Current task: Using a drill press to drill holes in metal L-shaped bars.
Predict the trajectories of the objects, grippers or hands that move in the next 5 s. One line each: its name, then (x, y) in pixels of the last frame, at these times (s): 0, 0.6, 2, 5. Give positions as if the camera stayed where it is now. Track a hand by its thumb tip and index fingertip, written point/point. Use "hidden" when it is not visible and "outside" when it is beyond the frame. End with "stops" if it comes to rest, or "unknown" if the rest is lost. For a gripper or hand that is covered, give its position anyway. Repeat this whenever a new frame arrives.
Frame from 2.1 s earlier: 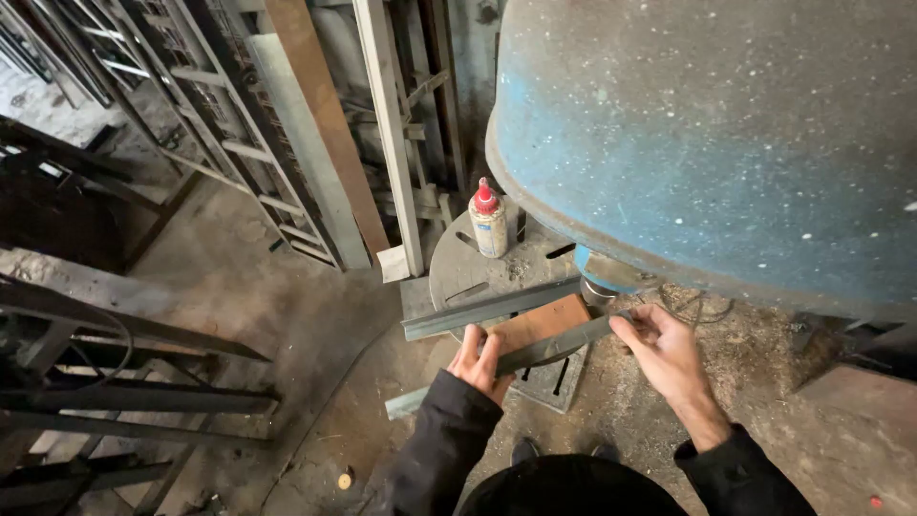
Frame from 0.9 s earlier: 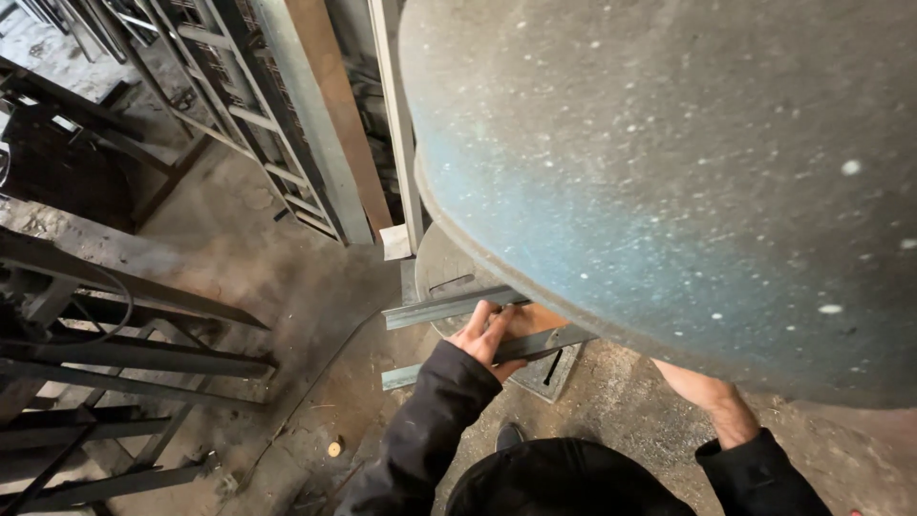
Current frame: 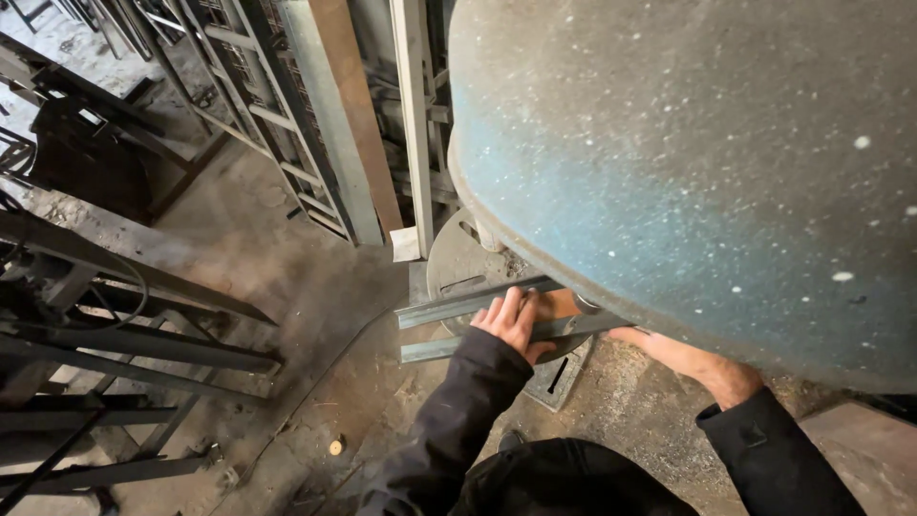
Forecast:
right hand: (610, 340)/(632, 294) (644, 357)/(648, 326) (806, 385)/(798, 391) (881, 166)/(871, 161)

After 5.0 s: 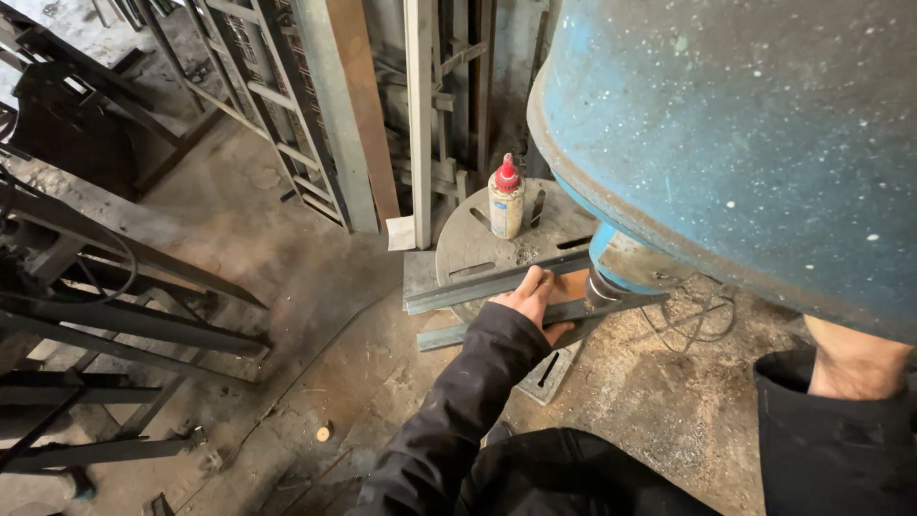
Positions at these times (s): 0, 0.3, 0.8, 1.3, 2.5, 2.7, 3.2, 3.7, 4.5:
grey metal L-shaped bar: (545, 315) (543, 316) (536, 359) (480, 429) (437, 478) (434, 476) (402, 410) (396, 403) (467, 279)
left hand: (565, 329)/(553, 278) (563, 327)/(551, 278) (554, 348)/(543, 322) (490, 435)/(472, 426) (424, 424)/(431, 483) (418, 429)/(426, 476) (413, 397)/(415, 393) (410, 399)/(413, 389) (482, 273)/(485, 263)
right hand: (913, 154)/(902, 149) (859, 169)/(849, 164) (751, 326)/(739, 315) (646, 424)/(658, 393) (618, 447)/(625, 429) (620, 447)/(624, 430) (604, 451)/(600, 406) (551, 201)/(524, 163) (571, 466)/(575, 451)

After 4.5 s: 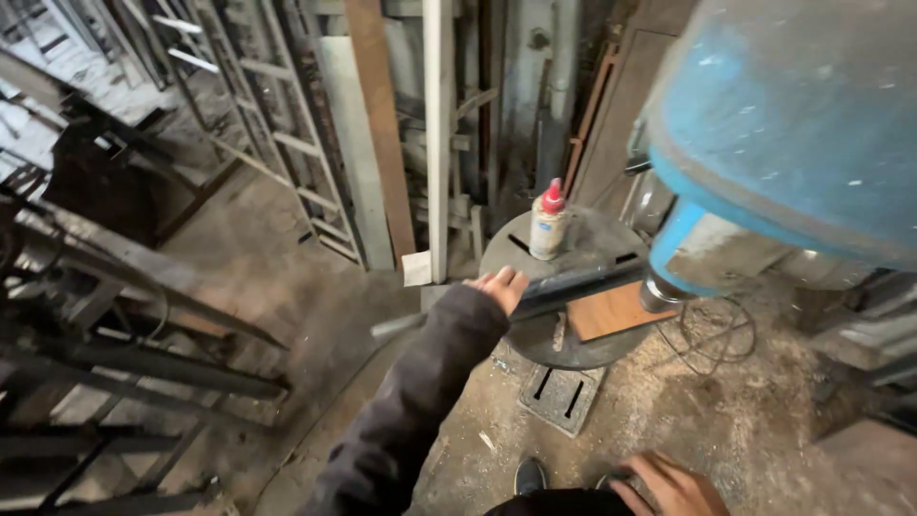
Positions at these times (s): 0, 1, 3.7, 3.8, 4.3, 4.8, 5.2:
grey metal L-shaped bar: (502, 297) (525, 281) stops
metal chuck key: hidden hidden hidden (815, 440) (768, 460) (722, 386) (659, 341)
left hand: (516, 290)/(519, 280) (489, 350)/(492, 340) (868, 448)/(844, 441) (813, 459)/(794, 446) (757, 473)/(758, 470) (744, 412)/(727, 389) (687, 350)/(673, 341)
right hand: (620, 483)/(622, 467) (618, 470)/(619, 457) outside outside/(889, 339) (780, 425)/(718, 390) (711, 412)/(690, 415) (670, 362)/(635, 355)

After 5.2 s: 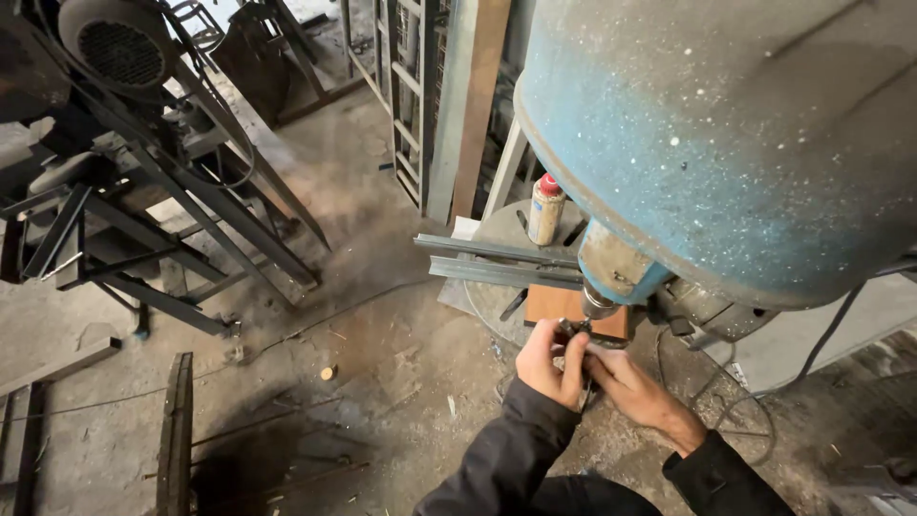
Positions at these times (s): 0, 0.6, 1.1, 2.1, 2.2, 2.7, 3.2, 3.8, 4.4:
metal chuck key: (576, 333) (584, 329) (586, 319) (577, 317) (574, 311) (586, 325) (584, 308) (566, 338) (595, 334)
left hand: (582, 340)/(575, 327) (558, 294)/(569, 279) (523, 273)/(581, 265) (522, 290)/(570, 277) (517, 288)/(569, 273) (549, 287)/(590, 255) (524, 284)/(559, 268) (562, 358)/(559, 331) (580, 338)/(586, 311)
right hand: (584, 362)/(562, 346) (592, 344)/(574, 344) (593, 333)/(589, 346) (580, 330)/(600, 349) (579, 335)/(591, 350) (588, 346)/(580, 347) (584, 326)/(598, 338) (589, 367)/(590, 344) (594, 326)/(596, 314)

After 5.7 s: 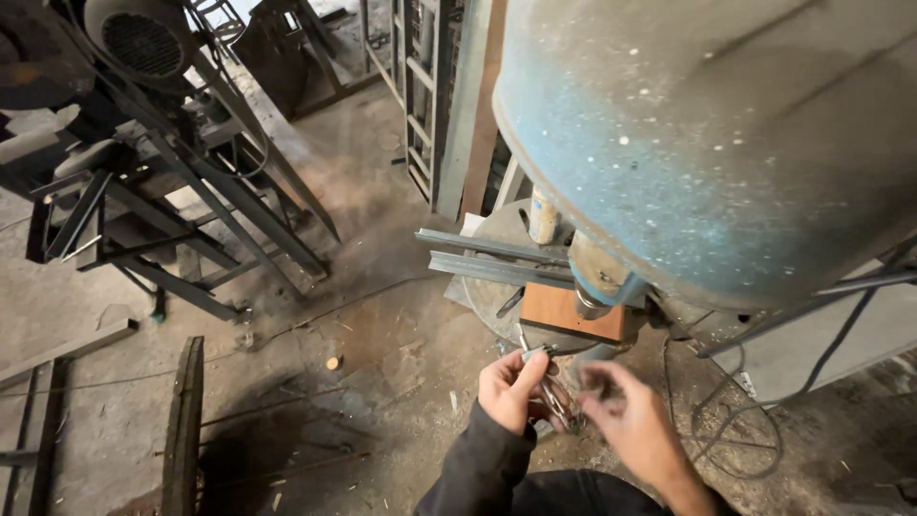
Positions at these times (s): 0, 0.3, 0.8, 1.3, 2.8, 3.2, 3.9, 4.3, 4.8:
metal chuck key: (542, 376) (559, 329) (572, 314) (564, 322) (569, 321) (579, 317) (580, 319) stops
left hand: (542, 357)/(553, 367) (566, 343)/(559, 330) (576, 325)/(570, 322) (580, 330)/(567, 333) (571, 328)/(567, 316) (562, 317)/(568, 306) stops
right hand: (582, 398)/(584, 365) (583, 330)/(596, 319) (588, 324)/(592, 317) (580, 321)/(597, 321) (579, 323)/(601, 334) (580, 322)/(598, 326) (578, 316)/(587, 307) (587, 320)/(589, 309) (584, 329)/(594, 322)

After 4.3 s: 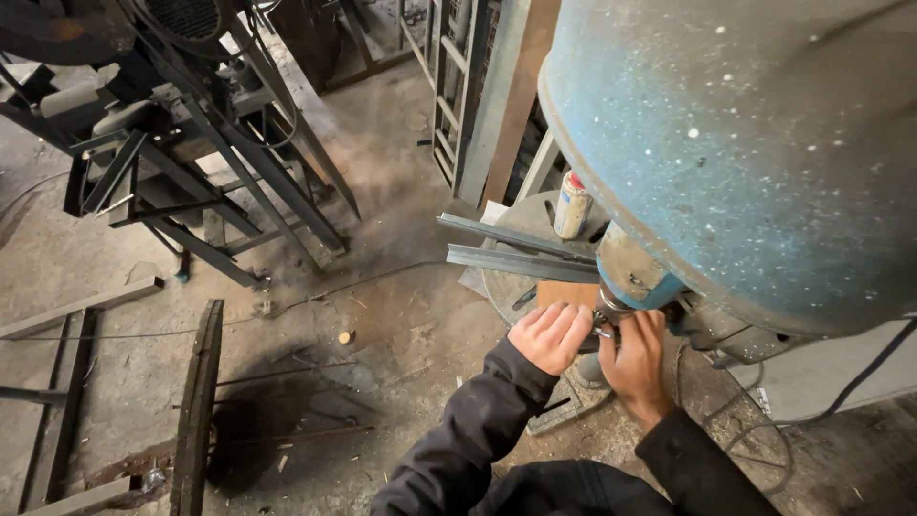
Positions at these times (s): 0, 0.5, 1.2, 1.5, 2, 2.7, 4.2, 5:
metal chuck key: (599, 324) (601, 326) (454, 380) (386, 396) (295, 344) (191, 284) (224, 275) (413, 340)
thin drill bit: hidden hidden (527, 391) (436, 382) (314, 324) (127, 187) (147, 193) hidden
thick silver twist drill bit: (115, 204) (115, 204) (115, 204) (115, 204) (115, 204) (115, 204) (182, 203) (433, 324)
left hand: (587, 319)/(587, 310) (585, 318)/(588, 306) (468, 382)/(466, 396) (410, 394)/(403, 380) (303, 326)/(309, 328) (189, 273)/(203, 273) (228, 270)/(225, 265) (421, 347)/(432, 339)
right hand: (603, 323)/(607, 312) (600, 331)/(610, 326) (537, 403)/(528, 399) (445, 400)/(440, 388) (333, 332)/(321, 324) (146, 187)/(150, 186) (212, 207)/(209, 204) (434, 335)/(438, 330)

